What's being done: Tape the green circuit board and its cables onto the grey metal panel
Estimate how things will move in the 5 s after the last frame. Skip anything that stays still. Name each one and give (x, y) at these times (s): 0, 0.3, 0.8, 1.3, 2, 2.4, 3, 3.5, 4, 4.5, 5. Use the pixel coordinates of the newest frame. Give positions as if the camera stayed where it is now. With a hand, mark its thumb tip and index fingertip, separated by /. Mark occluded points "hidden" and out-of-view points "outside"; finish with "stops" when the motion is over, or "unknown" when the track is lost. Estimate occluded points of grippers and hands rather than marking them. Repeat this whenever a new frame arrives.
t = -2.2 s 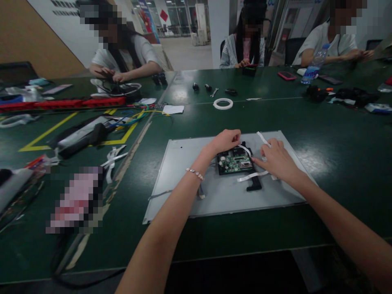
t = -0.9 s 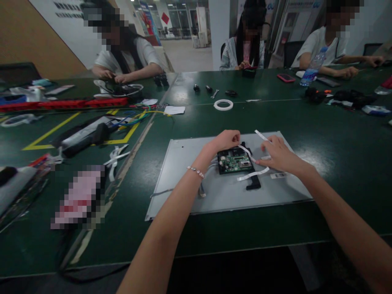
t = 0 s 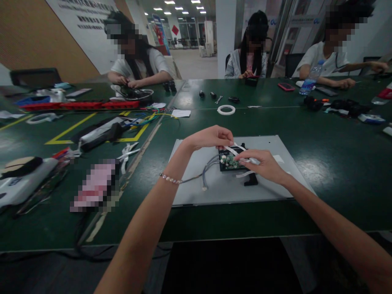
white tape strip: (233, 151) (227, 155) (220, 154) (213, 159) (212, 161) (212, 165) stops
left hand: (233, 147)/(232, 148) (227, 154)/(228, 155) (219, 150)/(219, 151) (212, 154)/(213, 155) (212, 156)/(212, 152) (213, 156)/(213, 157) (215, 157)/(213, 161) (214, 157)/(213, 160) (211, 155)/(213, 156) (196, 142)/(199, 142) (196, 143)/(199, 143)
right hand: (243, 165)/(235, 161) (239, 169)/(230, 166) (233, 169)/(221, 166) (218, 170)/(213, 172) (210, 187)/(203, 171) (210, 187)/(210, 180) (210, 192)/(212, 181) (211, 192)/(214, 183) (210, 194)/(213, 187) (232, 195)/(218, 168) (270, 206)/(257, 174)

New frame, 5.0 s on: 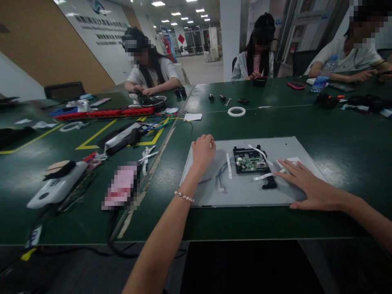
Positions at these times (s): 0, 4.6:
green circuit board in black frame with cables: (250, 162) (383, 91)
left hand: (212, 143)/(214, 143) (224, 151)/(222, 142)
right hand: (290, 204)/(275, 172) (391, 116)/outside

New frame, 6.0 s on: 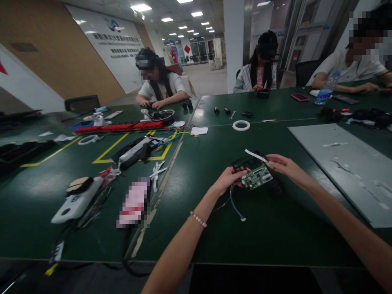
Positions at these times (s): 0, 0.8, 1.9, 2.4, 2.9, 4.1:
white tape strip: (258, 157) (263, 159) (223, 186) (224, 183) (223, 182) (215, 182)
white tape strip: (342, 168) (342, 168) (342, 168) (342, 168) hidden (211, 190)
right hand: (270, 164)/(266, 159) (277, 165)/(274, 167) (232, 190)/(239, 196) (251, 183)/(250, 184) unknown

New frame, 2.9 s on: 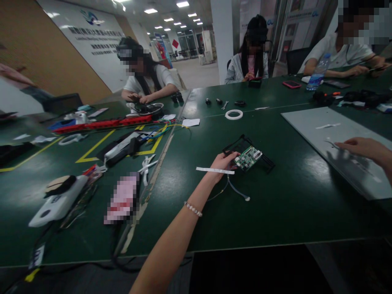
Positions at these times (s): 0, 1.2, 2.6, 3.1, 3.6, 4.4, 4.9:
grey metal panel: (343, 145) (343, 145) (343, 145) (343, 145) (335, 146) (270, 167) (258, 173)
green circuit board in black frame with cables: (248, 158) (248, 158) (247, 159) (248, 159) (243, 153) (240, 161) (243, 168)
white tape strip: (215, 171) (206, 170) (214, 171) (214, 170) (209, 166) (204, 165) (214, 173)
white tape strip: hidden (200, 176) (209, 181) (209, 180) (203, 177) (198, 176) (210, 184)
white tape strip: (328, 126) (328, 126) hidden hidden (378, 120) (271, 123) (253, 130)
left hand: (238, 154)/(240, 155) (239, 152)/(239, 152) (236, 155)/(238, 156) (236, 155)/(239, 156) (232, 148)/(233, 150) (232, 153)/(232, 149) (235, 159)/(229, 151)

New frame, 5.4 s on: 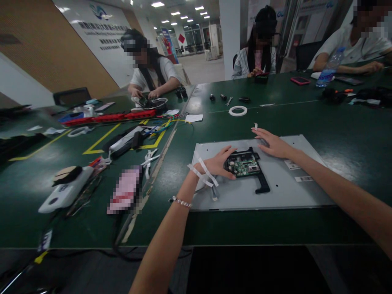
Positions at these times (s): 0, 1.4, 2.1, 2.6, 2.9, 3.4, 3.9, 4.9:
grey metal panel: (259, 171) (251, 170) stops
white tape strip: (206, 170) (213, 169) (213, 170) (214, 168) (216, 169) (208, 166) (197, 161) (204, 166)
white tape strip: (200, 175) (207, 178) (209, 179) (210, 178) (212, 180) (204, 177) (193, 172) (198, 174)
white tape strip: (255, 127) (296, 126) (281, 140) (272, 149) (265, 158) (243, 156) (228, 161) (226, 164)
left hand: (233, 179)/(237, 148) (240, 174)/(242, 147) (241, 174)/(243, 145) (243, 157)/(248, 146) (246, 153)/(250, 147) (240, 154)/(238, 159) (224, 156)/(222, 161) (225, 159)/(222, 162)
right hand: (259, 146)/(251, 131) (287, 144)/(288, 128) (285, 147)/(281, 138) (279, 153)/(276, 153) (273, 161)/(269, 161) (253, 167)/(244, 152) (238, 170)/(233, 171) (234, 174)/(230, 175)

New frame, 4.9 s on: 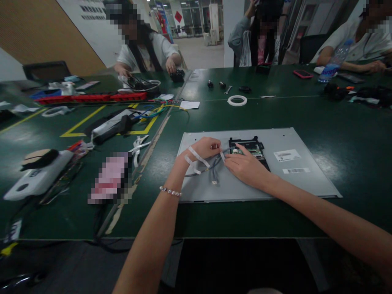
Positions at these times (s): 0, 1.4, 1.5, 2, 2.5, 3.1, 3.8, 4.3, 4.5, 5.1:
white tape strip: (198, 157) (196, 152) (203, 154) (215, 159) (258, 140) (258, 141) (258, 143) (258, 144) (259, 144) (261, 141)
white tape strip: (191, 164) (190, 162) (195, 164) (209, 171) (210, 171) (221, 160) (222, 161) (221, 161) (221, 161) (232, 172)
white tape strip: (222, 155) (223, 158) (226, 162) stops
left hand: (221, 151)/(217, 154) (222, 148)/(218, 146) (228, 144)/(223, 143) (232, 143)/(228, 143) (232, 137)/(237, 135) (253, 135)/(254, 139) (252, 138)/(253, 141) (251, 138)/(251, 134) (250, 137)/(251, 134) (246, 121)/(250, 119)
right hand: (230, 166)/(226, 167) (231, 171)/(228, 170) (232, 168)/(228, 166) (234, 161)/(236, 157) (268, 145)/(266, 144) (266, 146)/(261, 145) (264, 149)/(264, 145) (268, 152)/(270, 148) (269, 152)/(271, 148) (245, 177)/(237, 171)

